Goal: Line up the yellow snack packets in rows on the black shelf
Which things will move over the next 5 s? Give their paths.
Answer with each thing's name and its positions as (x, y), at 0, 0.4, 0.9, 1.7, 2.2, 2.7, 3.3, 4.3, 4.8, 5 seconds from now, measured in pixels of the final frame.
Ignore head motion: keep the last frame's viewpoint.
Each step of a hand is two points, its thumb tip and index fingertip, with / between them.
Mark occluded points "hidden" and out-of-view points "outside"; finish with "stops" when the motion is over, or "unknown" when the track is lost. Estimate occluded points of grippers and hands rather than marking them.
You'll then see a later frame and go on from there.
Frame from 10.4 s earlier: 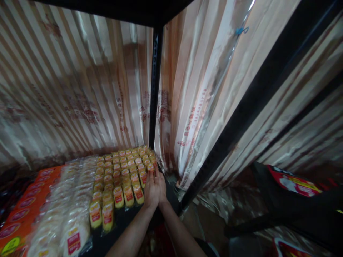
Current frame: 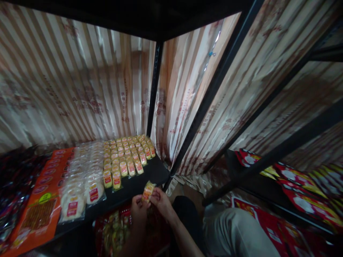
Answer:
yellow snack packet: (148, 192) (153, 180) (152, 165) (150, 159) stops
yellow snack packet: hidden hidden hidden hidden hidden hidden hidden hidden (147, 205) (153, 209)
left hand: (146, 197)/(142, 197) (147, 189)/(151, 186) (152, 170)/(152, 165) (152, 161)/(150, 159) (152, 163)/(151, 160) (154, 170)/(154, 168) (151, 219)/(154, 218) unknown
right hand: (148, 196)/(148, 192) (156, 183)/(156, 174) (156, 165)/(155, 161) (154, 162)/(153, 155) (154, 164)/(152, 157) (156, 170)/(153, 164) (152, 220)/(148, 221) (150, 227)/(147, 226) (153, 219)/(151, 217) (155, 214)/(151, 213)

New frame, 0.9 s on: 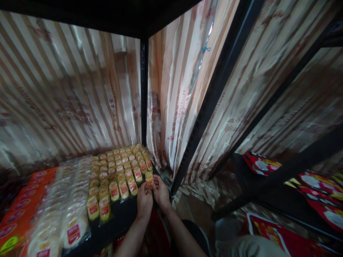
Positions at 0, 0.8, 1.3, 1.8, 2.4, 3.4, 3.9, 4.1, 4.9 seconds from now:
yellow snack packet: (149, 180) (147, 173) stops
yellow snack packet: hidden hidden hidden hidden hidden hidden (145, 236) (151, 244) (154, 197)
left hand: (148, 189)/(148, 182) (148, 178)/(145, 175) (147, 180)/(147, 176) (150, 190)/(151, 186) (149, 256)/(154, 253) unknown
right hand: (152, 183)/(151, 177) (151, 178)/(148, 169) (151, 180)/(148, 171) (152, 189)/(149, 181) outside outside outside/(149, 255) (153, 254)/(148, 253) (155, 201)/(153, 195)

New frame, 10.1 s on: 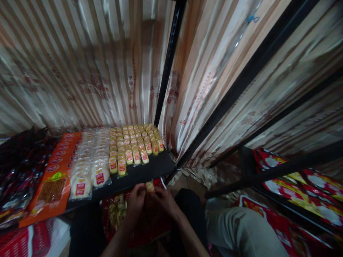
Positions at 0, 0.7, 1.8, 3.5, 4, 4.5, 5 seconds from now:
yellow snack packet: (150, 187) (154, 154) (150, 151) stops
left hand: (144, 190)/(146, 186) (153, 160)/(152, 154) (152, 159)/(154, 154) unknown
right hand: (151, 194)/(147, 191) (156, 157)/(154, 155) (154, 159)/(152, 152) unknown

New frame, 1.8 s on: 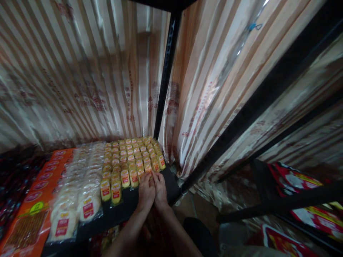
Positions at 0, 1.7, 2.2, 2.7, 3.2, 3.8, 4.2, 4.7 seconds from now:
yellow snack packet: hidden hidden hidden hidden hidden (131, 228) (128, 205) (127, 188)

